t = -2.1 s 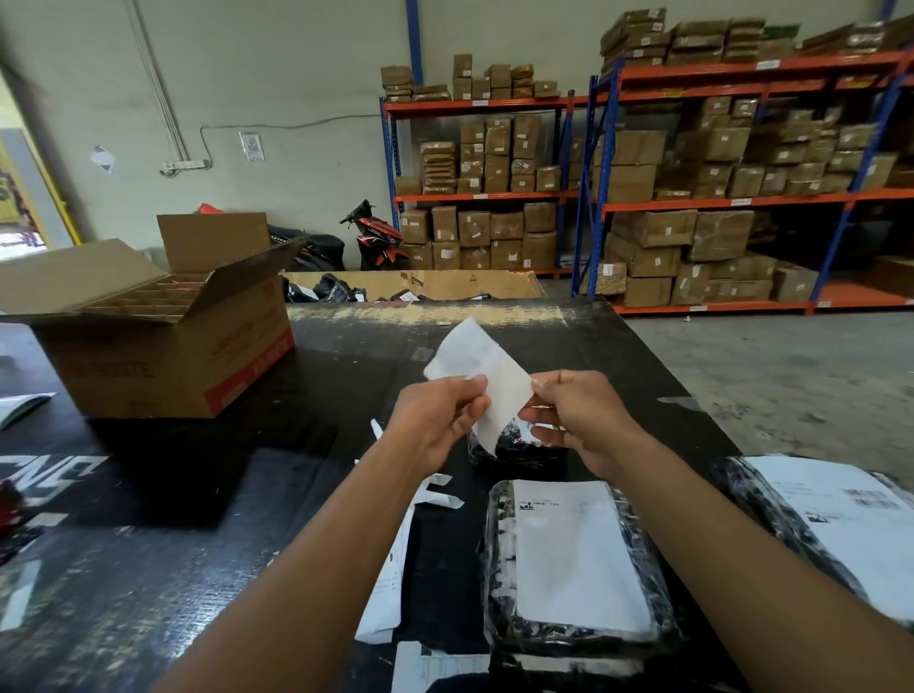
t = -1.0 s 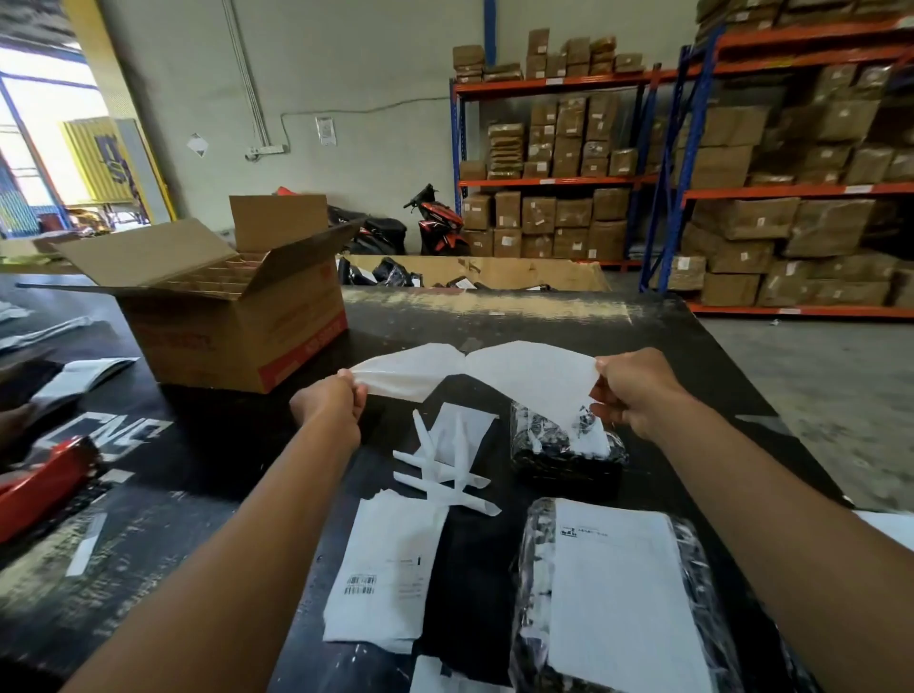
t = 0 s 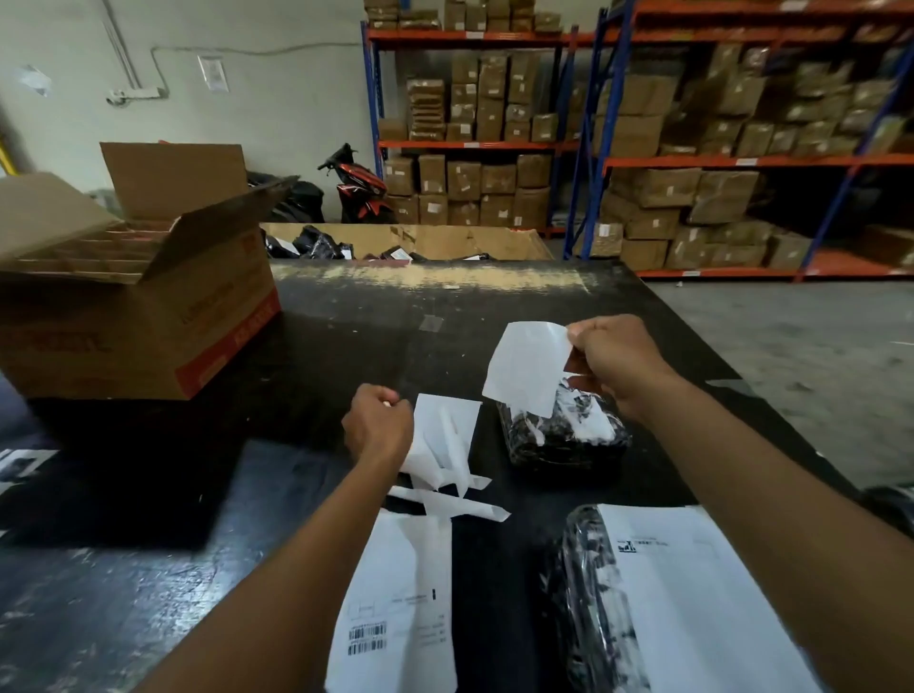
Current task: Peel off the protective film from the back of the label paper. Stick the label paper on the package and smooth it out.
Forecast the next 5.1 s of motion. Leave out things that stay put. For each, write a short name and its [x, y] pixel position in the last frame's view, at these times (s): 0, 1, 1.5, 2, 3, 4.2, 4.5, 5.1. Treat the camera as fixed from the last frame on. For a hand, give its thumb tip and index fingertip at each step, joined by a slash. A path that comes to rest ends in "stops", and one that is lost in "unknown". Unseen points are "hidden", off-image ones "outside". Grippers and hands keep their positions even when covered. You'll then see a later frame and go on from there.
white shipping label: [527, 366] [571, 338] [583, 330] [560, 374] [560, 395] [562, 400] [560, 403] [558, 409]
white label backing film: [421, 460] hidden hidden [399, 440] stops
left hand: [402, 404]/[398, 400] [563, 339]/[560, 316] [545, 332]/[548, 330] [532, 375]/[494, 362] [540, 399]/[487, 385] [548, 399]/[542, 373] [542, 404]/[539, 379] [537, 405]/[538, 379]
right hand: [577, 333]/[558, 337] [624, 313]/[625, 343] [609, 333]/[612, 340] [584, 375]/[596, 381] [586, 399]/[603, 389] [598, 388]/[596, 393] [579, 381]/[568, 364] [562, 373]/[550, 359]

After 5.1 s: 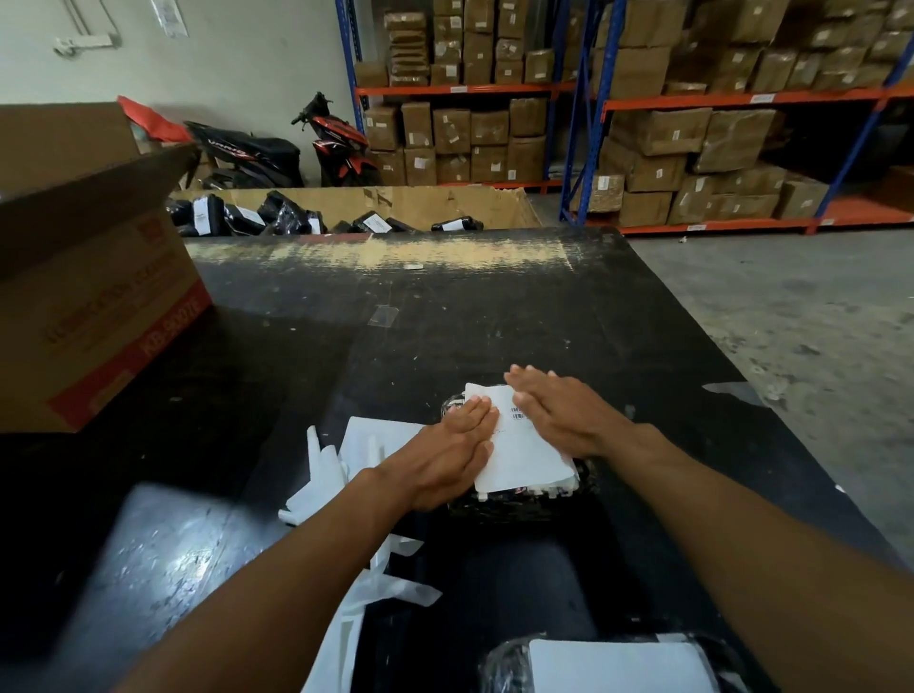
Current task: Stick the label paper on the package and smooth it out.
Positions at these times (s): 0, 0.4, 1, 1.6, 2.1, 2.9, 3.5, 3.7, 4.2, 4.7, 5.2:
left hand: [487, 440]/[493, 401] [486, 441]/[492, 403] [485, 438]/[491, 400] [484, 440]/[490, 403] [494, 475]/[495, 425] [494, 473]/[493, 424] [495, 475]/[494, 426] [498, 494]/[505, 436] [490, 547]/[503, 472] [477, 471]/[493, 431] [450, 469]/[469, 430]
right hand: [520, 396]/[510, 372] [522, 395]/[517, 399] [519, 447]/[512, 412] [579, 451]/[588, 474] [555, 520]/[527, 461] [580, 526]/[564, 507] [537, 477]/[534, 426] [539, 478]/[533, 428] [537, 479]/[528, 429] stops

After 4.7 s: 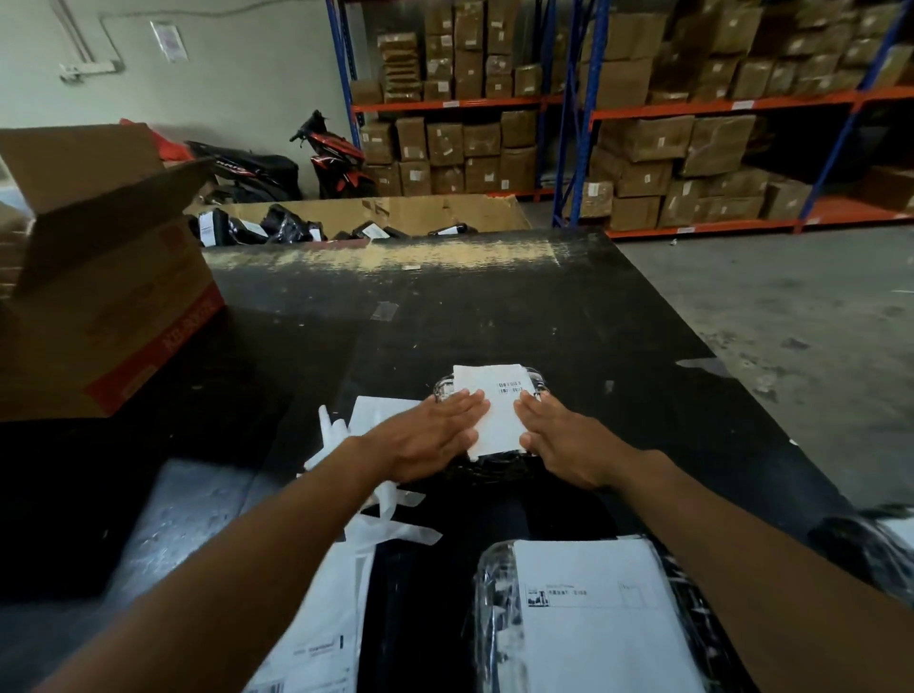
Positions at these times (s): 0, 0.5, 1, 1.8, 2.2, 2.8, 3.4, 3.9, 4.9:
white shipping label: [496, 409] [494, 409] [496, 410] [495, 413] [497, 410] [501, 408] [545, 328] [582, 424] [625, 617]
black plastic-wrapped package: [491, 424] [491, 424] [491, 424] [491, 424] [497, 426] [498, 416] [551, 351] [607, 491] outside
left hand: [471, 431]/[485, 399] [448, 427]/[464, 399] [464, 386]/[469, 367] [462, 388]/[458, 385] [478, 403]/[451, 380] [475, 401]/[460, 395] [508, 326]/[492, 340] [542, 425]/[520, 431] [555, 602]/[544, 630]
right hand: [525, 433]/[515, 396] [525, 434]/[515, 398] [525, 433]/[516, 396] [526, 434]/[515, 398] [524, 418]/[521, 403] [533, 396]/[542, 406] [590, 323]/[587, 347] [647, 408]/[646, 437] [711, 594]/[723, 658]

